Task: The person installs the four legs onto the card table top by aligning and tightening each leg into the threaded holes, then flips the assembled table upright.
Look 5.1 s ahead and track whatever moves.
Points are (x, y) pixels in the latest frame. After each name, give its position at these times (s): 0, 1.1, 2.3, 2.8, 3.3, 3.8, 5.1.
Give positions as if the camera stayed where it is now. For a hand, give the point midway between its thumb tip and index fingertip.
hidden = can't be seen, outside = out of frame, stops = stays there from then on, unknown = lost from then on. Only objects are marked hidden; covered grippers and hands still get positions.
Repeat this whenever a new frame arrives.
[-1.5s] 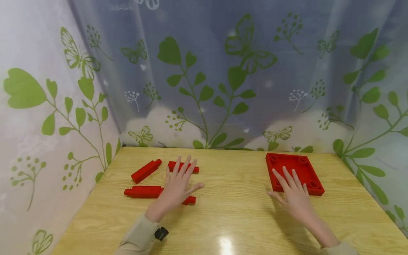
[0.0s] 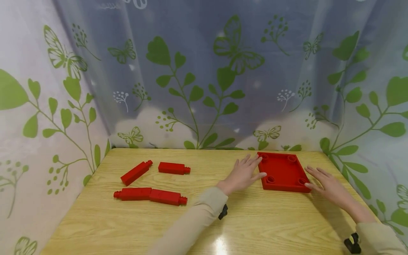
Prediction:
red square table top: (283, 171) (282, 171) (271, 172) (268, 173) (265, 174) (261, 175) (247, 178)
left hand: (261, 163) (264, 173) unknown
right hand: (300, 174) (298, 178) (287, 180) (283, 180) (280, 181) (276, 181) (264, 183)

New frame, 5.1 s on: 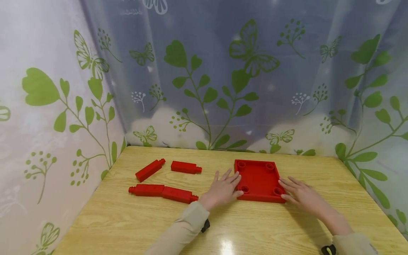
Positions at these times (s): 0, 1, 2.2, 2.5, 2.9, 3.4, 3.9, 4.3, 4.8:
red square table top: (259, 180) (248, 182) (238, 187) (235, 189) (230, 190) (227, 192) stops
right hand: (276, 186) (266, 188) (257, 193) (253, 194) (248, 196) (246, 199) stops

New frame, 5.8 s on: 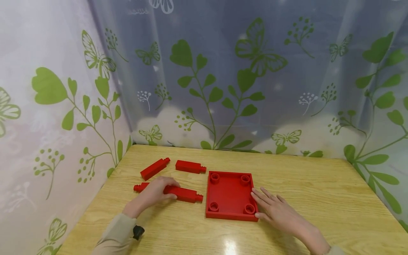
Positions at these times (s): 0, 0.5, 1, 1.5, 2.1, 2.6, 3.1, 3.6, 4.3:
red table leg: (183, 194) (189, 191) (191, 186) (208, 171) (235, 159) (246, 164) (247, 168) stops
left hand: (180, 189) (188, 183) (194, 172) (212, 162) (236, 148) (249, 154) (251, 158) stops

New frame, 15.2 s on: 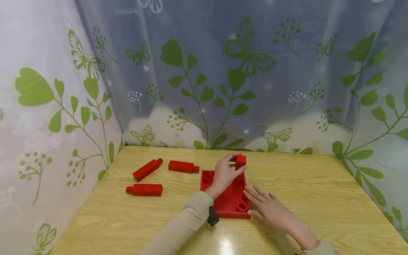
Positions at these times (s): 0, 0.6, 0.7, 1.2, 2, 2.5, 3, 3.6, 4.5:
red table leg: (145, 190) (145, 190) (145, 190) (145, 190) (145, 190) (145, 190) (152, 190) (152, 185) (158, 175)
left hand: (242, 159) (234, 161) (231, 161) (214, 164) (181, 169) (169, 181) (163, 188) (162, 182) (168, 163)

